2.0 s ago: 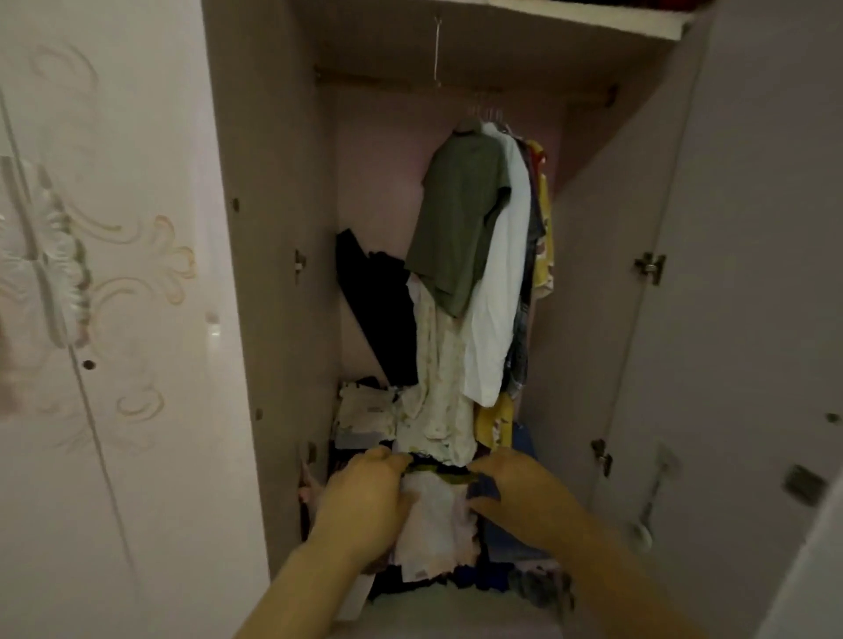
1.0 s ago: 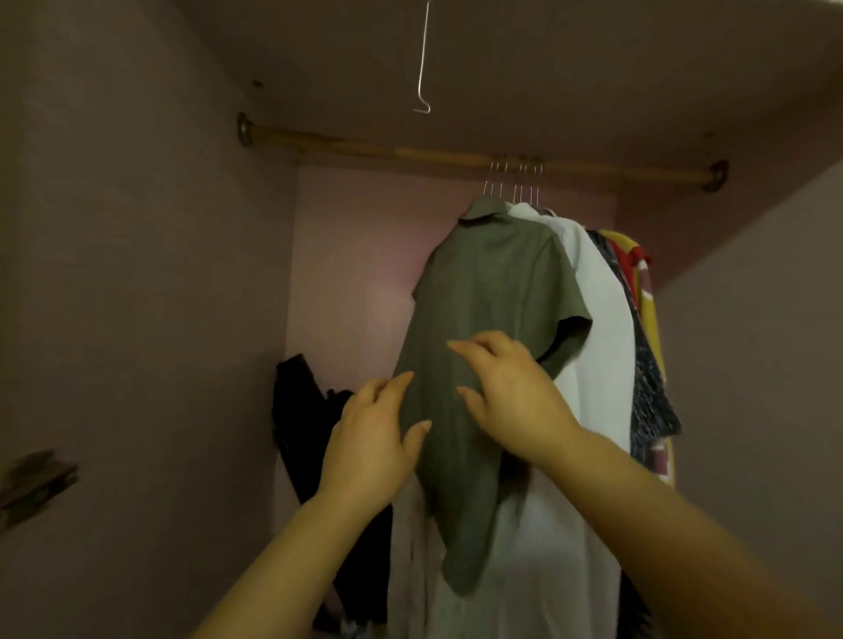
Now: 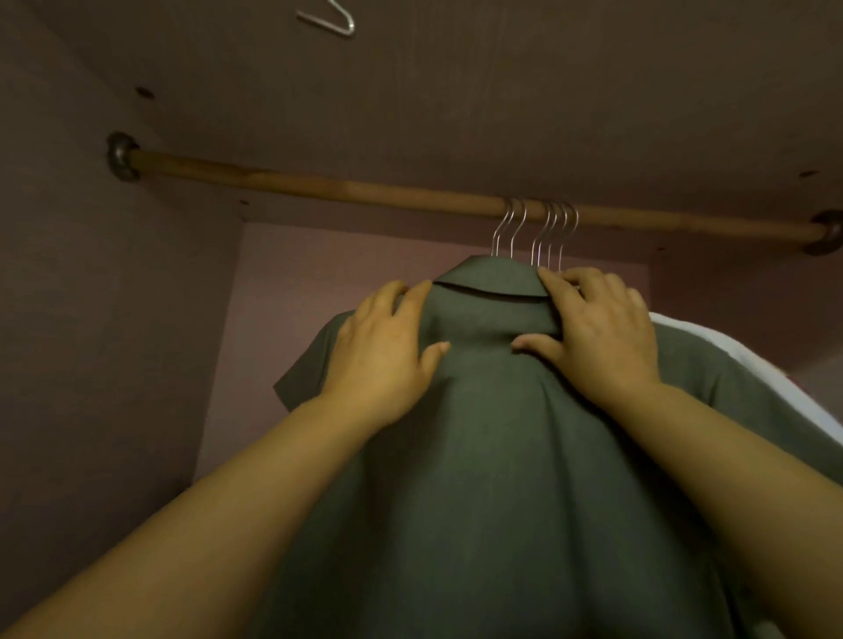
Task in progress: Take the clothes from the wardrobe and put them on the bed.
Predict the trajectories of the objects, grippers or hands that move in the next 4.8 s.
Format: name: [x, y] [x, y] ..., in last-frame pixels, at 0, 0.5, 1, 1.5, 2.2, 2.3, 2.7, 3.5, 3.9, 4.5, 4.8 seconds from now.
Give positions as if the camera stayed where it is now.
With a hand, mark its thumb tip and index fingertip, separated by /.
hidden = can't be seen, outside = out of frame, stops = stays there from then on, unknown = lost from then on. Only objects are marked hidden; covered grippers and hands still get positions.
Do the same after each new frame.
olive green short-sleeved shirt on hanger: [494, 461] [469, 434] outside hidden hidden hidden hidden hidden hidden hidden hidden
left hand: [446, 336]/[423, 266] [427, 288]/[402, 211] [197, 619]/[157, 475] unknown
right hand: [513, 344]/[546, 277] [497, 304]/[535, 233] [329, 592]/[355, 469] unknown

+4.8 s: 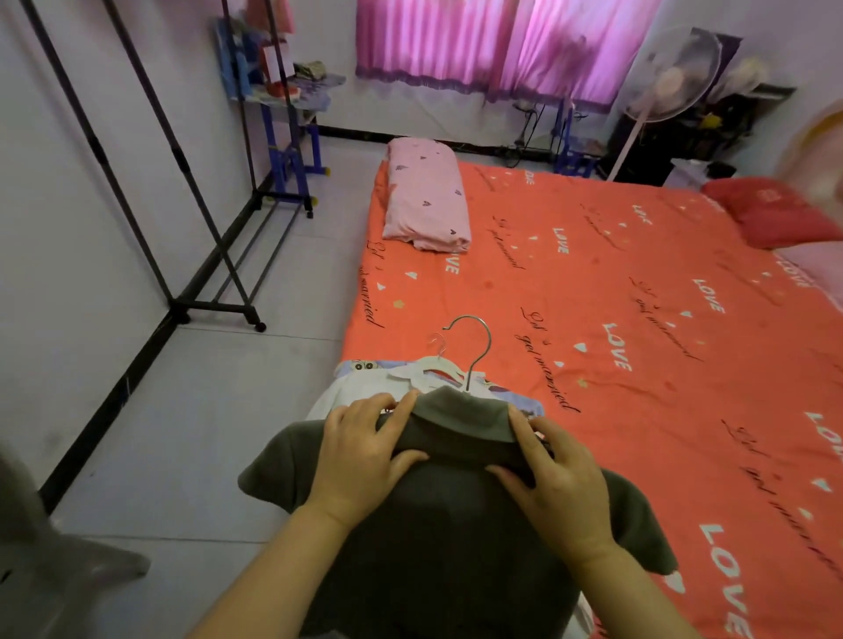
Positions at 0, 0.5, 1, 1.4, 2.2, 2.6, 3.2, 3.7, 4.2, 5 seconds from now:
olive green short-sleeved shirt on hanger: [450, 540] [447, 440] [456, 470] stops
left hand: [416, 459]/[402, 396] [426, 361]/[412, 317] [443, 409]/[435, 389] [507, 401]/[503, 385] unknown
right hand: [497, 464]/[515, 408] [473, 368]/[480, 328] [491, 424]/[491, 403] [566, 444]/[572, 430] unknown

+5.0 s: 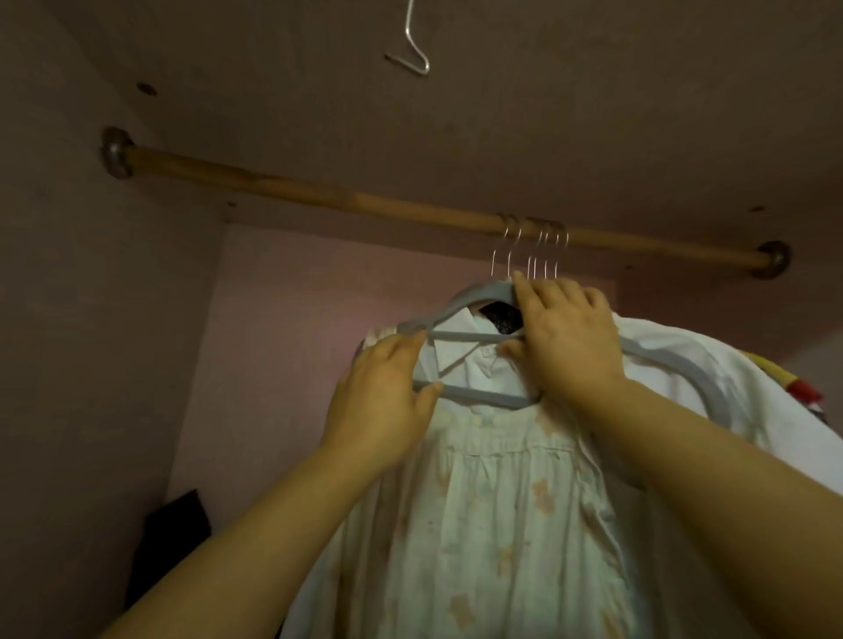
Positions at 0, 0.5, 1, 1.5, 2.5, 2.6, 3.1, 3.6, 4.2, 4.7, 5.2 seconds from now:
cream patterned dress on gray hanger: [487, 514] [466, 500] outside hidden hidden hidden hidden hidden hidden hidden hidden
left hand: [438, 374]/[425, 318] [435, 308]/[400, 239] [260, 546]/[213, 375] unknown
right hand: [492, 335]/[515, 262] [499, 306]/[531, 248] [372, 500]/[426, 389] unknown

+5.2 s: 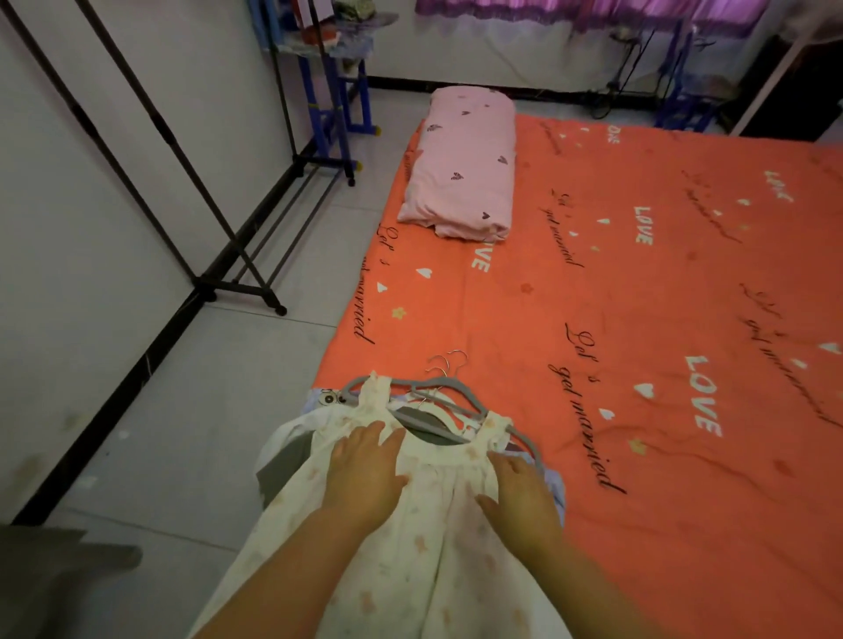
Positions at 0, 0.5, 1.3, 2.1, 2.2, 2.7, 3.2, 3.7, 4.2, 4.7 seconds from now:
left hand: [411, 462]/[403, 415] [438, 523]/[445, 457] unknown
right hand: [475, 484]/[488, 439] [524, 565]/[535, 505] unknown

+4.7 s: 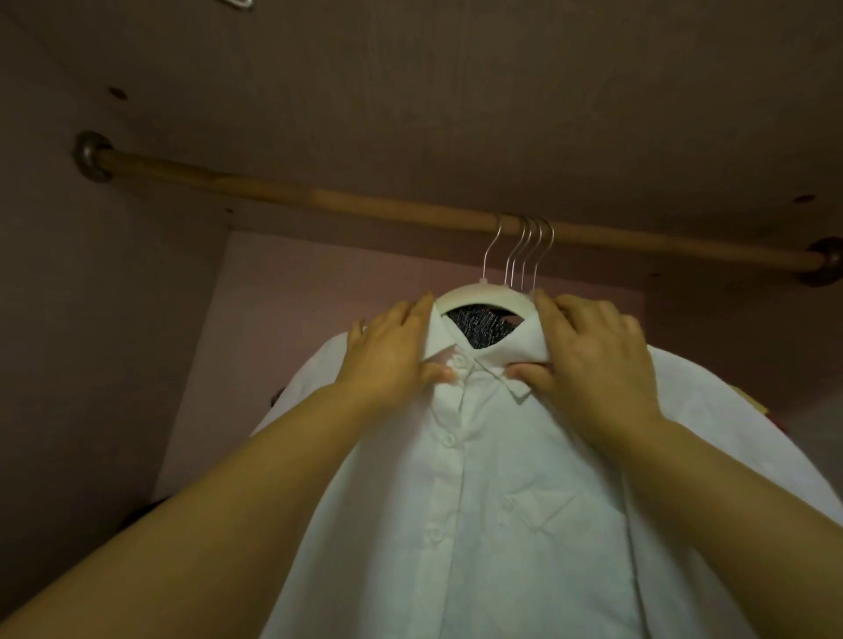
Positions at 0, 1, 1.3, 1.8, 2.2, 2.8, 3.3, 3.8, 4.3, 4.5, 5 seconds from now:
white collared shirt on hanger: [487, 481] outside hidden hidden hidden hidden hidden hidden hidden hidden hidden
left hand: [459, 366]/[426, 283] outside unknown
right hand: [507, 375]/[540, 300] outside/[211, 501] unknown

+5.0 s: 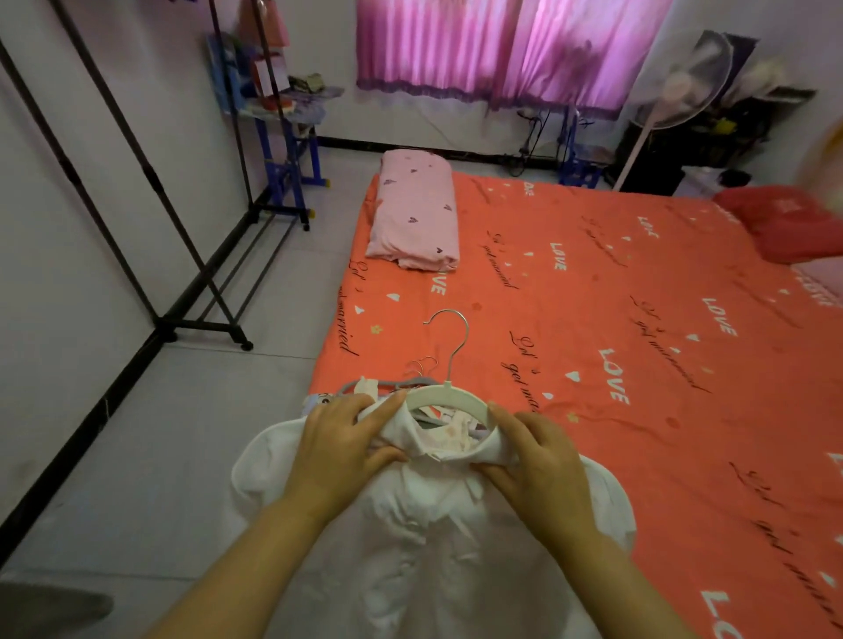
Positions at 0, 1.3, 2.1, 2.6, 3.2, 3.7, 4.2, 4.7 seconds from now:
white collared shirt on hanger: [428, 540] [477, 516] hidden hidden hidden hidden hidden hidden
left hand: [407, 456]/[396, 404] [480, 462]/[476, 433] unknown
right hand: [476, 467]/[492, 410] [549, 504]/[560, 473] unknown

